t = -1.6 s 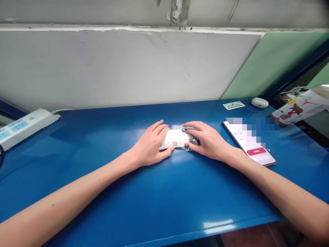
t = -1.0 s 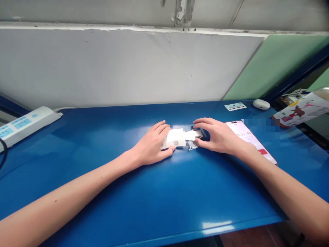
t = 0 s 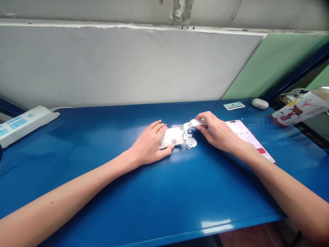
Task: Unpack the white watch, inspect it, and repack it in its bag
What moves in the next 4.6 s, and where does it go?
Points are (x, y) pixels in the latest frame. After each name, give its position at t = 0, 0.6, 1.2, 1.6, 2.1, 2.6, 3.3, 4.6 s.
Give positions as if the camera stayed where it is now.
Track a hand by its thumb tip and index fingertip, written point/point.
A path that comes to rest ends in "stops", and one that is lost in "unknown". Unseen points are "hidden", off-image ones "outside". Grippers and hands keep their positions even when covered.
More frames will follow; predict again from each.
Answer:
white wristwatch: (195, 123) (196, 120) (192, 127) (200, 132) (184, 110) (177, 113) (176, 115) (179, 112)
left hand: (173, 147)/(170, 132) (174, 146)/(170, 127) (176, 138)/(178, 124) (178, 140)/(183, 139) (186, 133)/(191, 140) (187, 136)/(194, 138) (184, 136)/(193, 138) (182, 131)/(185, 137)
right hand: (198, 126)/(196, 122) (200, 124)/(197, 118) (196, 130)/(190, 122) (192, 135)/(197, 131) (177, 101)/(171, 115) (178, 98)/(161, 109) (177, 102)/(161, 109) (177, 98)/(170, 109)

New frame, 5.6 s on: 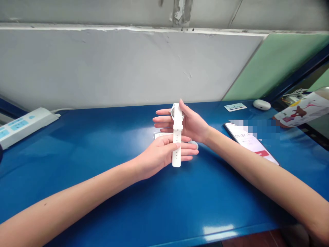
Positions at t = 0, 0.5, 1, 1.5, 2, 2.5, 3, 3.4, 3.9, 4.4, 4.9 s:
white wristwatch: (177, 116) (184, 111) (177, 117) (175, 119) (175, 122) (176, 123) (177, 122) (174, 115) (180, 135) (193, 133) (191, 135)
clear plastic bag with white card and round tag: (167, 137) (167, 137) (167, 137) (167, 137) (167, 137) (167, 137) (167, 137) (167, 137) (167, 137) (176, 141) (175, 139)
left hand: (189, 144)/(193, 141) (183, 138)/(196, 143) (179, 132)/(181, 125) (184, 129)/(186, 139) (189, 132)/(190, 141) (184, 133)/(188, 142) (183, 130)/(190, 142) (174, 127)/(176, 128) (175, 142)/(183, 136) (180, 153)/(177, 136) (179, 149)/(176, 135)
right hand: (177, 98)/(158, 113) (188, 96)/(177, 97) (176, 101)/(171, 105) (173, 103)/(164, 112) (172, 103)/(160, 113) (179, 95)/(159, 111) (178, 95)/(160, 112) (178, 98)/(167, 105) (185, 136)/(181, 132) (203, 129)/(195, 129) (190, 135)/(187, 132)

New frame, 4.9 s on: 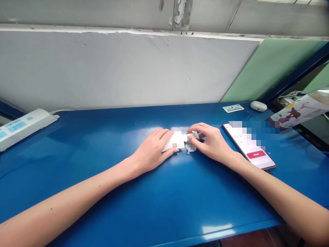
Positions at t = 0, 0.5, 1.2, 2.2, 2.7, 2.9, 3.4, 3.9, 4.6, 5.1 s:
white wristwatch: (190, 137) (189, 136) (183, 138) hidden hidden hidden hidden hidden hidden hidden
right hand: (189, 136)/(186, 133) (199, 132)/(195, 134) (192, 145)/(181, 130) (196, 133)/(190, 130) (188, 144)/(183, 139) (189, 143)/(186, 142) (188, 141)/(184, 144) (185, 148)/(180, 140) stops

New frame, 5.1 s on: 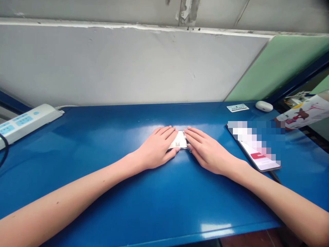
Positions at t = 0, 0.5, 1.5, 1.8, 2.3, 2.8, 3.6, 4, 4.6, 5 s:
right hand: (189, 147)/(182, 136) (190, 146)/(181, 137) (185, 153)/(179, 136) (185, 154)/(178, 136) (182, 154)/(176, 138) (185, 146)/(183, 140) (182, 151)/(186, 154) (188, 143)/(182, 144) (186, 146)/(182, 147) (183, 153)/(186, 156)

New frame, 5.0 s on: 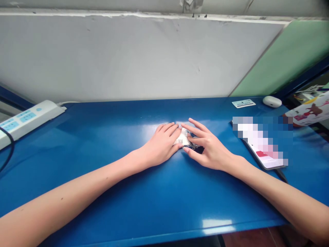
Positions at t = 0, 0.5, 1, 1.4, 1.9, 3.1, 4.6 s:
white wristwatch: hidden hidden hidden (192, 130) (186, 139) (183, 137) (183, 137)
clear plastic bag with white card and round tag: (181, 137) (182, 137) (185, 138) (190, 131) (186, 142) (183, 140) (183, 140)
left hand: (182, 144)/(184, 133) (183, 147)/(184, 130) (182, 146)/(191, 129) (179, 146)/(181, 114) (184, 160)/(185, 123) (183, 163)/(178, 126) (182, 158)/(178, 126)
right hand: (185, 150)/(189, 153) (197, 134)/(186, 125) (199, 133)/(191, 131) (205, 120)/(201, 123) (196, 130)/(191, 123) (190, 156)/(187, 125) (191, 153)/(186, 122)

